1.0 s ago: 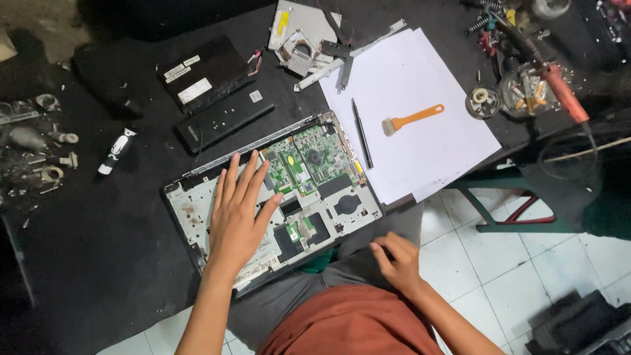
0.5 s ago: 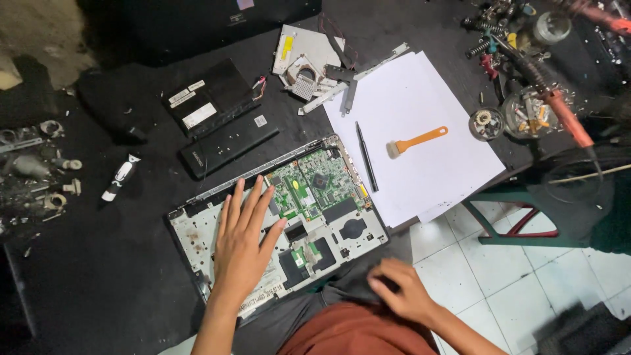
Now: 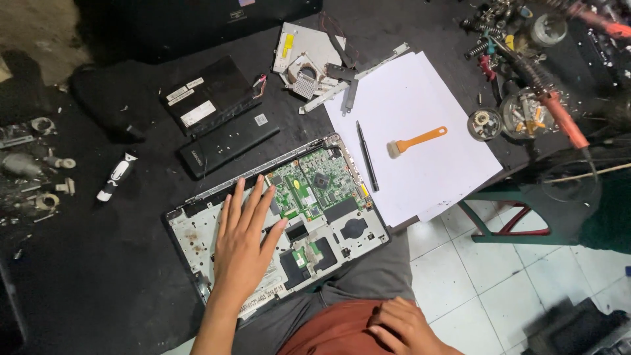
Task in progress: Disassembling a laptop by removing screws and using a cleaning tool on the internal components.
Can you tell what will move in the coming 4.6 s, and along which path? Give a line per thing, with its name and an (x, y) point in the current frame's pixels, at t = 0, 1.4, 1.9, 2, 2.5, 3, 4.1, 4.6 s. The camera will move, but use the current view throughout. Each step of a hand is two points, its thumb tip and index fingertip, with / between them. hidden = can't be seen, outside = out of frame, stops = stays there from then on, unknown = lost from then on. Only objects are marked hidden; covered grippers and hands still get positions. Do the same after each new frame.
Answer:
small silver gridded heatsink: (305, 87) (316, 122) (316, 172) stops
left hand: (285, 225)/(275, 187) (282, 224)/(275, 193) (270, 221)/(279, 205) (291, 222)/(295, 201) (325, 221)/(308, 184) unknown
right hand: (370, 327)/(372, 326) (313, 129)/(316, 109) (314, 180)/(314, 167) stops

